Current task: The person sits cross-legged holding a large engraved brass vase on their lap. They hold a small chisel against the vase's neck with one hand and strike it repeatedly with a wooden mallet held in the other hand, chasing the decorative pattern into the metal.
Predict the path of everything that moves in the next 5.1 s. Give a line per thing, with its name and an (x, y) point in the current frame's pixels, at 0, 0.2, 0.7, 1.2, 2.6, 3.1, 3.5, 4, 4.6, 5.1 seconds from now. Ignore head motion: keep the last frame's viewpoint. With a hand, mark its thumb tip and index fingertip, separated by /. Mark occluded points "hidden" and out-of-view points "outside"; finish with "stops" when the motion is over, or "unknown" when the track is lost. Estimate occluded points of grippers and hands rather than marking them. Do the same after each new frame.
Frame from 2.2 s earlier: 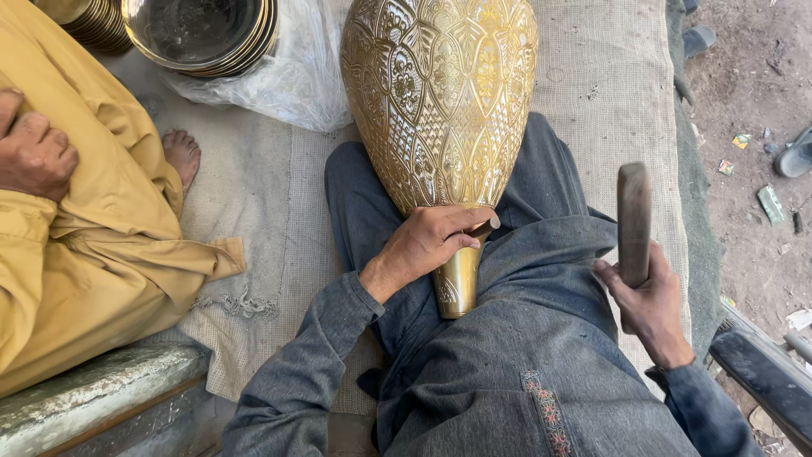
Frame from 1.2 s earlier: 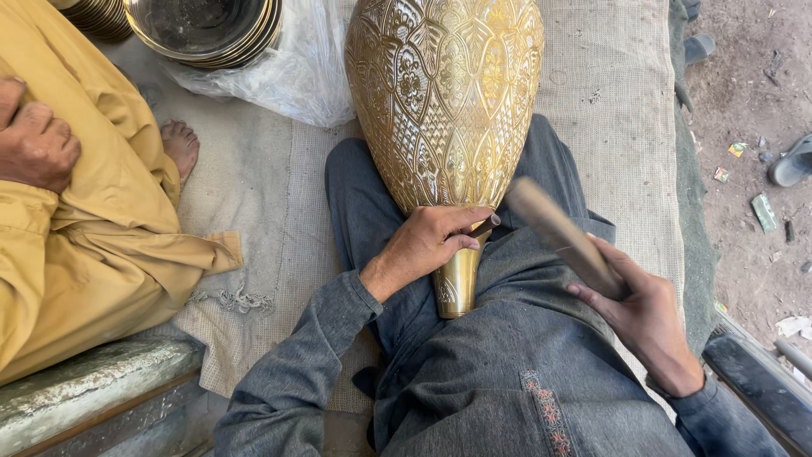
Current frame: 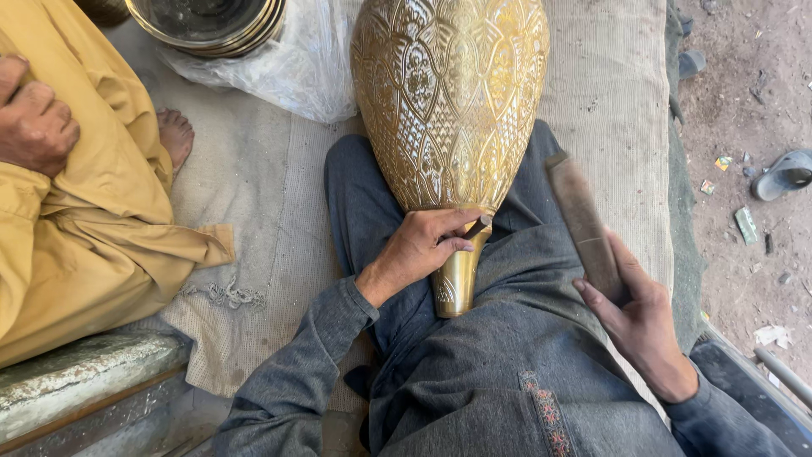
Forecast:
small metal chisel: (476, 228) (474, 229) (469, 231) (466, 234) (454, 237) (451, 238) (445, 239) (438, 241) (429, 245) (421, 250)
wooden mallet stick: (587, 235) (580, 243) (583, 232) (576, 236) (554, 230) (550, 220) (562, 240) (551, 226) (555, 226) (545, 223)
left hand: (471, 248)/(485, 211) (471, 249)/(485, 212) (469, 249)/(479, 214) (467, 252)/(475, 214) (458, 257)/(460, 219) (455, 256)/(457, 220) (453, 259)/(452, 222) (449, 258)/(445, 223) (447, 255)/(439, 241) (437, 254)/(427, 244)
right hand: (576, 280)/(605, 217) (572, 289)/(591, 224) (576, 278)/(600, 211) (572, 285)/(588, 216) (566, 274)/(567, 203) (566, 264)/(563, 190) (555, 274)/(538, 204) (553, 256)/(533, 193) (537, 250)/(500, 209) (512, 253)/(470, 200)

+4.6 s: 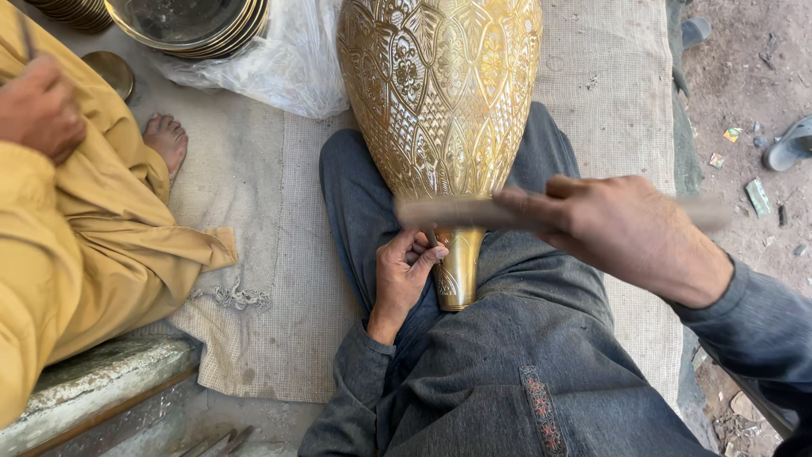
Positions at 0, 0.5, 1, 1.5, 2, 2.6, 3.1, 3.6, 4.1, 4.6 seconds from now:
small metal chisel: (430, 237) (422, 243) (416, 241) (399, 236) (411, 232) (428, 225) stops
wooden mallet stick: (556, 213) (545, 210) (550, 213) (520, 248) (581, 214) (562, 205) (515, 197) (536, 196) (571, 206) (573, 210)
left hand: (448, 247)/(440, 233) (439, 246)/(428, 237) (433, 250)/(415, 224) (415, 238)/(395, 219) (426, 234)/(406, 217) (446, 229)/(427, 209) (443, 226)/(421, 200) (444, 228)/(421, 199) (445, 230)/(422, 198) (447, 232)/(427, 206)
right hand: (539, 238)/(499, 198) (512, 243)/(468, 191) (524, 239)/(492, 190) (527, 280)/(530, 221) (551, 251)/(564, 226) (556, 222)/(533, 174) (519, 229)/(492, 169) (533, 218)/(502, 174) (554, 216)/(498, 187) (559, 213)/(511, 186)

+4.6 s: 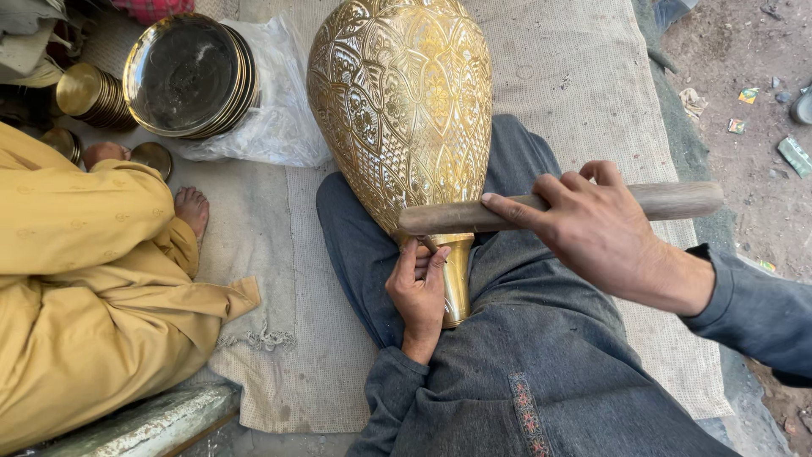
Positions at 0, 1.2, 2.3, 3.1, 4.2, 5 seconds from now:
small metal chisel: (429, 244) (434, 245) (442, 245) (446, 249) (447, 249) (452, 252)
wooden mallet stick: (560, 209) (560, 217) (552, 219) (577, 232) stops
left hand: (447, 249)/(424, 228) (452, 252)/(428, 226) (458, 256)/(436, 229) (459, 258)/(438, 228) (461, 258)/(440, 230) (465, 261)/(446, 232)
right hand: (548, 215)/(494, 197) (542, 237)/(501, 198) (544, 245)/(515, 194) (555, 257)/(510, 209) (557, 255)/(510, 206) (556, 264)/(521, 210)

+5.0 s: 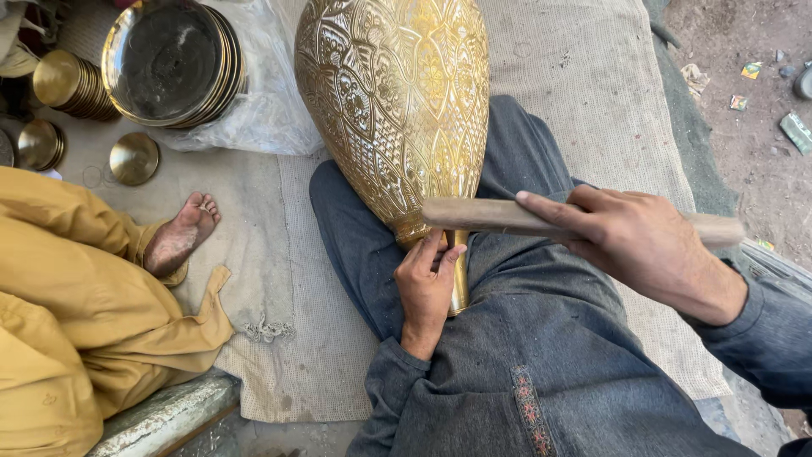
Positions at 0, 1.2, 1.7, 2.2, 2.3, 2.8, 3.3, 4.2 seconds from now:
small metal chisel: (450, 239) (460, 239) (462, 238) (464, 236) (464, 235) (350, 236) (307, 158) (311, 157)
wooden mallet stick: (580, 222) (589, 240) (593, 242) (594, 241) (597, 239) (596, 204) hidden hidden
left hand: (463, 248)/(444, 219) (469, 251)/(455, 221) (472, 252)/(457, 219) (474, 250)/(460, 218) (473, 252)/(459, 220) (371, 232)/(347, 216) (284, 126)/(301, 106) (303, 128)/(306, 120)
right hand: (556, 249)/(520, 195) (566, 262)/(532, 207) (571, 266)/(540, 212) (569, 259)/(547, 210) (577, 262)/(555, 206) (585, 229)/(604, 192) (543, 53)/(538, 52) (509, 11)/(492, 23)

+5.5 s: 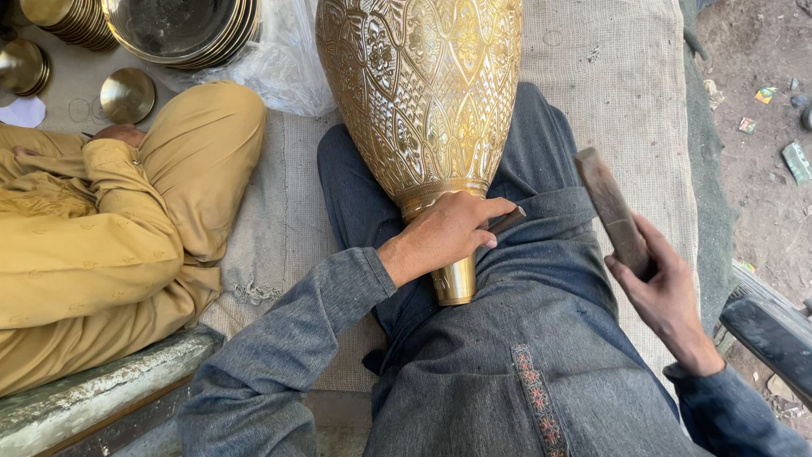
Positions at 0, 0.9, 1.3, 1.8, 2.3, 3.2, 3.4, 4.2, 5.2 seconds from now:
small metal chisel: (506, 222) (506, 226) (506, 226) (501, 225) (498, 227) (497, 228) (495, 227) (498, 230) (486, 233)
wooden mallet stick: (618, 220) (598, 244) (593, 250) (613, 242) (620, 238) (626, 201) (629, 200) (602, 226) (619, 220)
left hand: (499, 242)/(516, 209) (498, 246)/(513, 214) (497, 247)/(512, 217) (493, 247)/(509, 216) (493, 250)/(506, 219) (490, 251)/(501, 218) (490, 250)/(502, 216) (491, 251)/(504, 220) (484, 258)/(489, 218)
right hand: (608, 267)/(626, 224) (598, 286)/(609, 234) (599, 294)/(608, 241) (601, 283)/(623, 223) (599, 290)/(613, 234) (608, 230)/(624, 177) (605, 233)/(612, 213) (594, 266)/(606, 222) (591, 260)/(605, 218)

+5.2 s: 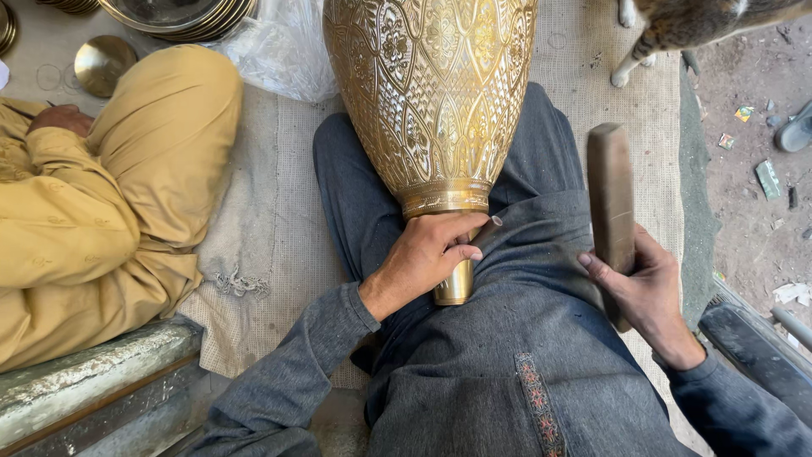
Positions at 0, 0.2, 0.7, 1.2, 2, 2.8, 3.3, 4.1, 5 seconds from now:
small metal chisel: (485, 232) (480, 229) (481, 230) (479, 232) (476, 234) (469, 238) (465, 243) (456, 247) (448, 249)
wooden mallet stick: (613, 226) (602, 221) (596, 225) (586, 243) (594, 233) (590, 204) (584, 227) (589, 216) (682, 86)
left hand: (482, 257)/(488, 217) (481, 256)/(485, 215) (481, 257)/(485, 218) (479, 258)/(482, 220) (477, 260)/(477, 224) (474, 260)/(471, 229) (472, 262)/(467, 228) (466, 266)/(458, 233) (460, 264)/(448, 232)
right hand: (583, 264)/(599, 223) (580, 269)/(601, 213) (587, 267)/(599, 213) (584, 267)/(589, 210) (587, 263)/(590, 200) (582, 267)/(568, 195) (577, 266)/(563, 203) (562, 253)/(547, 182) (659, 79)/(655, 83)

